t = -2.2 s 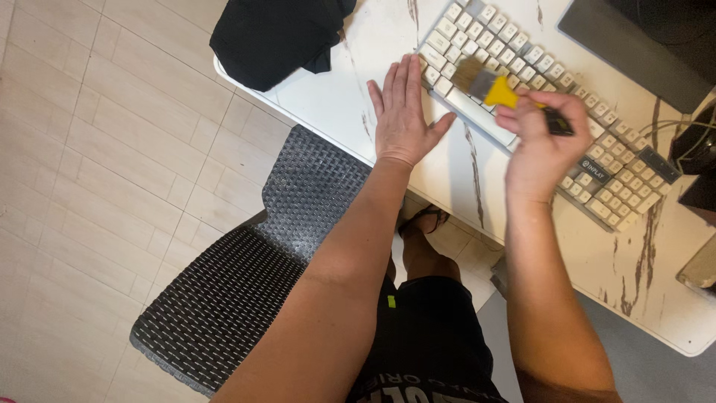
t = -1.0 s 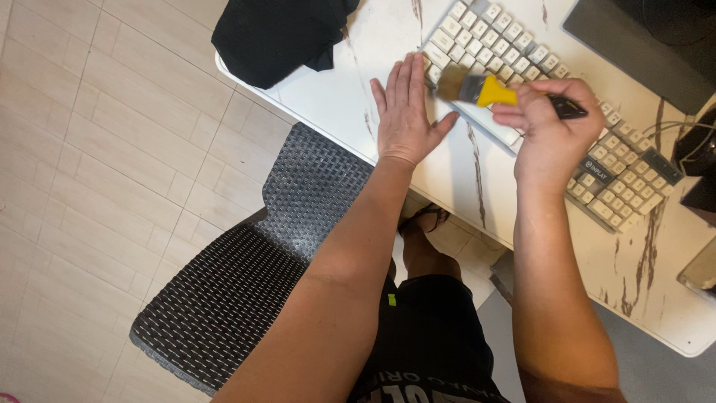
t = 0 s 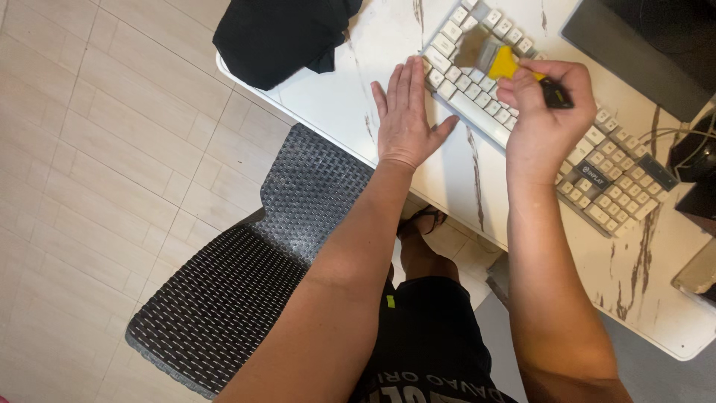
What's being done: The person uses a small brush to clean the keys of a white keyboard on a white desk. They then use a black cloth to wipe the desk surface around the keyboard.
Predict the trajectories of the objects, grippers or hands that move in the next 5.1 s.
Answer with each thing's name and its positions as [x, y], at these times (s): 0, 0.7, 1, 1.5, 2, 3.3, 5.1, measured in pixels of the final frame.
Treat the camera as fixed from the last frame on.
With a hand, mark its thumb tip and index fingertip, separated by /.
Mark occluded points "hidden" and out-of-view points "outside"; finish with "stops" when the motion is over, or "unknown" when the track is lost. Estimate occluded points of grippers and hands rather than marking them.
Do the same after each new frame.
yellow and black paintbrush: [509, 65] [479, 67] [473, 63] [509, 53] [493, 50] [568, 85] outside
left hand: [456, 121]/[415, 56] [457, 116]/[407, 57] [457, 116]/[406, 55] [456, 116]/[405, 56] [456, 117]/[407, 57] [483, 67]/[456, 32] [467, 50]/[445, 31]
right hand: [522, 72]/[524, 71] [502, 45]/[505, 46] [492, 42]/[497, 44] [527, 47]/[530, 48] [514, 44]/[521, 42] [580, 101]/[587, 84] outside

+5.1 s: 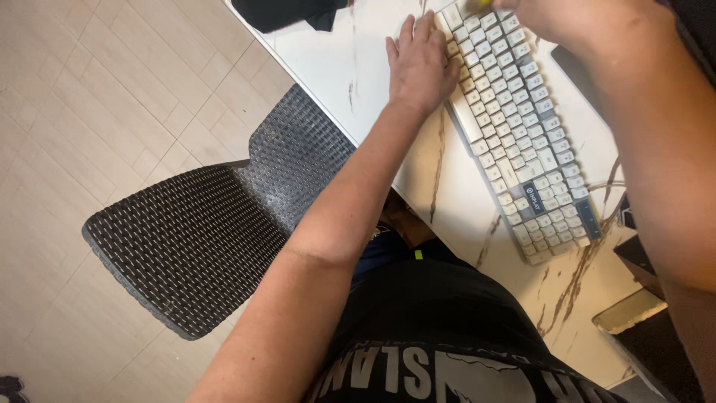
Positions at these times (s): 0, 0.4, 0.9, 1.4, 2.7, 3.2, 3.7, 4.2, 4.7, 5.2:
yellow and black paintbrush: [481, 3] [474, 15] outside [487, 14] outside [498, 0] [527, 17] [558, 35] [504, 28] [473, 59]
left hand: [457, 61]/[441, 37] [448, 76]/[432, 16] [448, 76]/[431, 16] [454, 109]/[414, 39] [452, 109]/[411, 43] stops
right hand: outside [476, 4]/[479, 4] outside/[517, 4] [499, 9]/[519, 9] outside [506, 6]/outside outside [567, 34]/[573, 32] [522, 21]/[523, 7] [480, 52]/[490, 36]

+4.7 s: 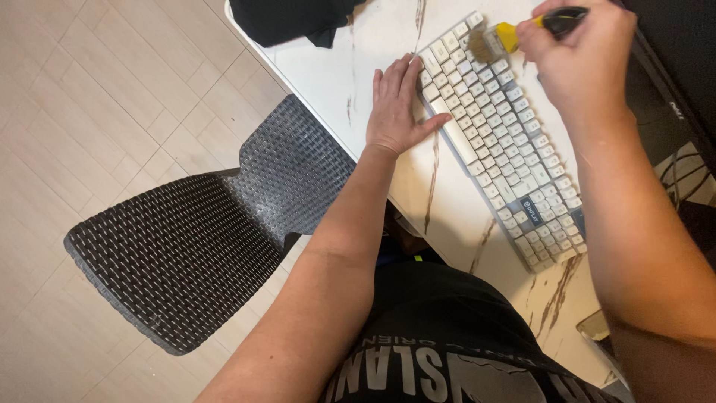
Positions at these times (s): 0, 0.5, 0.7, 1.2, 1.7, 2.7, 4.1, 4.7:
yellow and black paintbrush: [515, 36] [485, 64] [511, 42] [489, 62] [507, 45] [507, 66] [552, 69] [585, 93]
right hand: [530, 30]/[532, 17] [492, 57]/[501, 43] [509, 46]/[512, 35] [493, 64]/[499, 44] [508, 43]/[522, 30] [509, 54]/[517, 42] [571, 62]/[569, 55] [602, 95]/[618, 84]

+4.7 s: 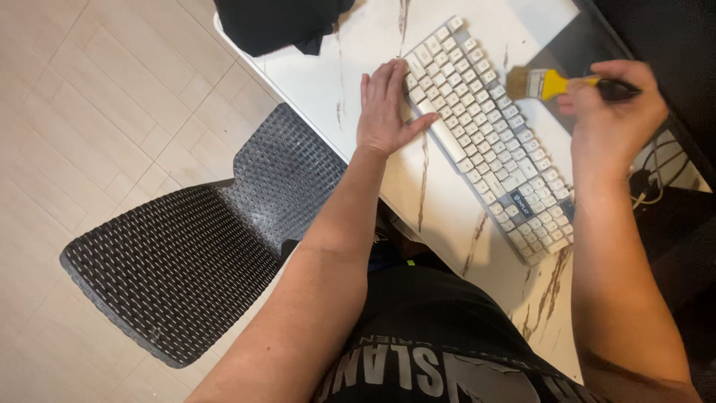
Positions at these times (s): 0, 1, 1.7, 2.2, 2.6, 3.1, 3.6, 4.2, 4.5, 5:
yellow and black paintbrush: [560, 85] [546, 81] [553, 106] [548, 150] [545, 145] [555, 121] [552, 114] [529, 92] [538, 83] [530, 54]
left hand: [438, 117]/[399, 60] [433, 118]/[397, 59] [426, 113]/[398, 52] [489, 121]/[505, 87] [490, 119]/[500, 81] [499, 113]/[497, 80] [493, 106]/[480, 97] [455, 94]/[463, 65] [438, 87]/[448, 48] [431, 87]/[420, 16]
right hand: [577, 86]/[591, 74] [589, 65]/[578, 79] [569, 108]/[584, 104] [571, 150]/[572, 147] [563, 145]/[568, 143] [570, 124]/[576, 122] [569, 117]/[573, 115] [559, 80]/[561, 80] [560, 80]/[563, 77] [553, 49]/[556, 46]

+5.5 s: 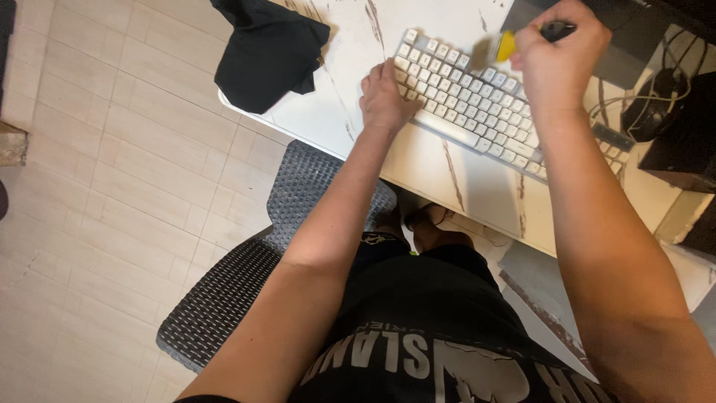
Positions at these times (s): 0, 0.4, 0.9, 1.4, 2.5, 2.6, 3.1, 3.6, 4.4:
yellow and black paintbrush: [511, 44] [496, 48] [429, 42] [503, 82] [517, 66] [520, 66] [512, 75] [508, 77] [521, 68]
left hand: [421, 107]/[391, 59] [422, 109]/[394, 57] [418, 114]/[396, 58] [418, 109]/[402, 61] [431, 67]/[431, 45] [448, 67]/[455, 59] [447, 64]/[460, 59] [335, 56]/[322, 22] [465, 97]/[467, 73]
right hand: [527, 35]/[530, 36] [505, 55]/[509, 46] [438, 50]/[438, 33] [496, 77]/[493, 67] [528, 71]/[529, 48] [531, 74]/[530, 51] [525, 83]/[523, 71] [519, 83]/[518, 71] [532, 76]/[532, 64]

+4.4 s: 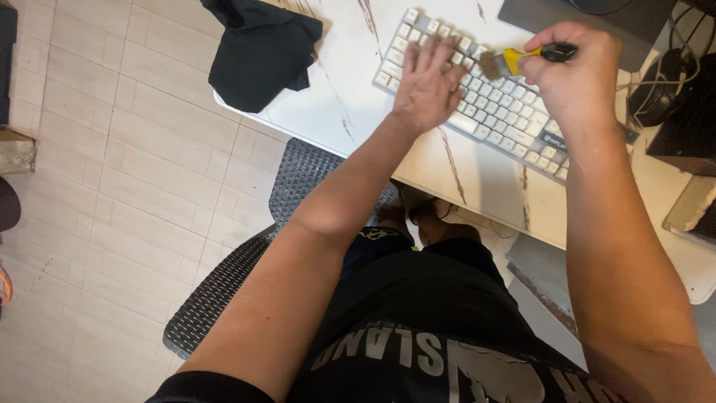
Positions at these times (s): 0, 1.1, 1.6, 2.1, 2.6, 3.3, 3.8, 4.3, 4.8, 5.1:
yellow and black paintbrush: [518, 58] [508, 68] [463, 59] [424, 64] [361, 44] [434, 18] [544, 58] [521, 96] [532, 107] [534, 105]
black cloth: [263, 53] [263, 53] [263, 53] [263, 53] [267, 44] [322, 88] [339, 37] [347, 54] [422, 15] outside
left hand: [461, 90]/[464, 65] [441, 106]/[408, 32] [433, 119]/[393, 63] [359, 77]/[357, 70] [310, 67]/[249, 16] [371, 139]/[381, 78] [380, 95]/[382, 23] [373, 108]/[386, 49] [424, 68]/[466, 59] [460, 48]/[494, 23]
right hand: [529, 66]/[529, 53] [505, 80]/[511, 64] [471, 61]/[472, 48] [437, 70]/[433, 53] [374, 44]/[370, 33] [446, 26]/[448, 18] outside [463, 108]/[459, 94] [488, 122]/[468, 96] [491, 124]/[469, 93]

